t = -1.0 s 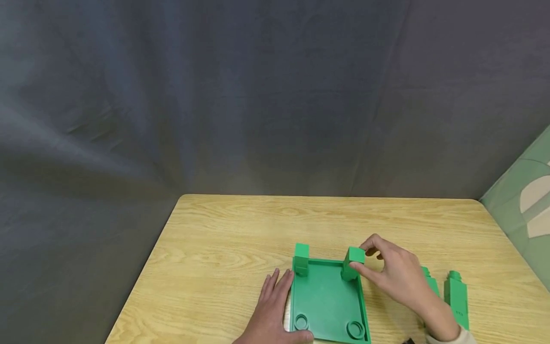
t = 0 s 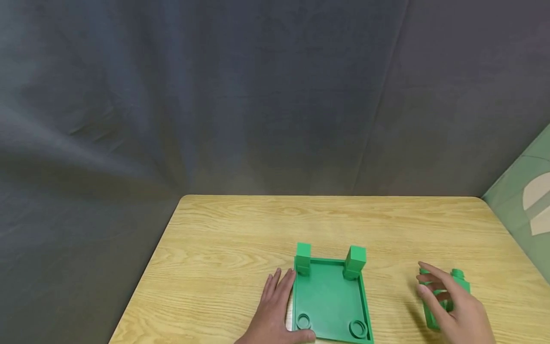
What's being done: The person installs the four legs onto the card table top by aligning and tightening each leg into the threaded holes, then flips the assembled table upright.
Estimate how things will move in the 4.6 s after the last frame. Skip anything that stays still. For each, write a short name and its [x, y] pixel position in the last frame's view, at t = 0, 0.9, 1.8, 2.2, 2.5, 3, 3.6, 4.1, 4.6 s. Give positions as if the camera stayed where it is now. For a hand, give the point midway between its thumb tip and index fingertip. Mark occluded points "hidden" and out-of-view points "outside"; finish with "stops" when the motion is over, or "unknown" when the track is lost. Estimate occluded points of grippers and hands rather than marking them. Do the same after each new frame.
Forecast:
green square table leg: [431, 300] [432, 297] [425, 295] [424, 295] [424, 295] [423, 286] [426, 289] [429, 292] [401, 289]
right hand: [423, 273] [440, 289] [431, 291] [432, 296] [434, 311] [447, 295] [457, 289] [457, 292] [432, 287]

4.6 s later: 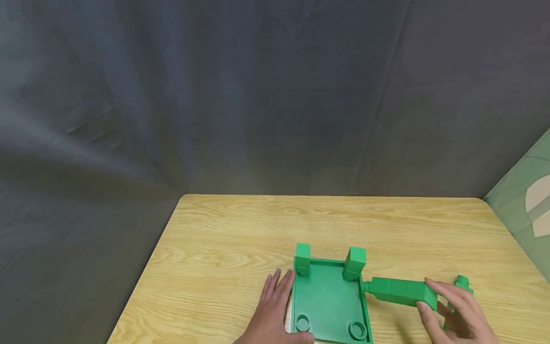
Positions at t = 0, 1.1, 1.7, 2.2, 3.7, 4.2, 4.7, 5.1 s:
green square table leg: [401, 292] [319, 313] [309, 317] [303, 315] stops
left hand: [310, 299] [306, 312] stops
right hand: [433, 289] [328, 307] [310, 315] [302, 312] [306, 308] [305, 311] [305, 309] [307, 313]

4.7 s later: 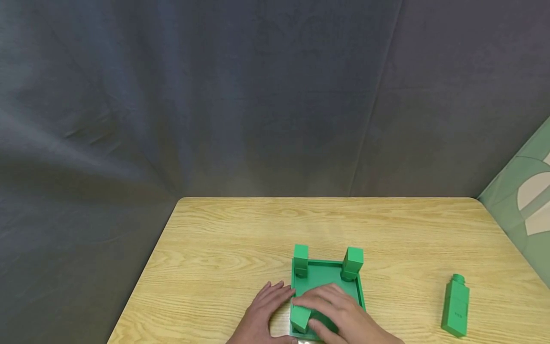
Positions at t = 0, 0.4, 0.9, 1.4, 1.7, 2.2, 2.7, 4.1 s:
right hand: [304, 309] [306, 313] [303, 311] [305, 313] [305, 305] [305, 308] [305, 308] [433, 289]

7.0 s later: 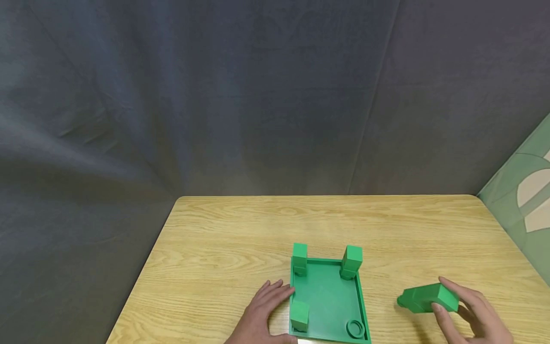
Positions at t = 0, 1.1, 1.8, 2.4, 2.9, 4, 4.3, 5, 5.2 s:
green square table leg: [428, 298] [369, 319] [361, 323] stops
right hand: [445, 290] [374, 312] [361, 319] [367, 315] [367, 316] [374, 322] [370, 314] [369, 319] [368, 320]

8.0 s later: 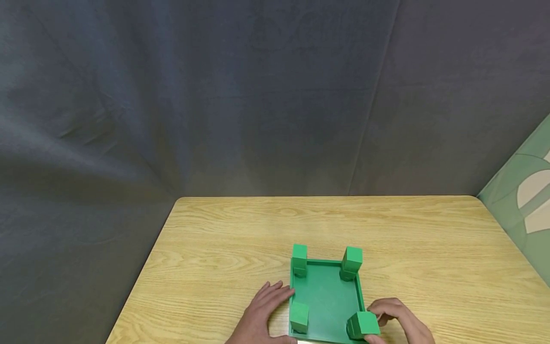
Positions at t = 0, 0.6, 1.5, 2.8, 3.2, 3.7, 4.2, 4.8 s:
right hand: [370, 323] [367, 320] [373, 322] [371, 323] [371, 323] [394, 290] [377, 307] [369, 315]

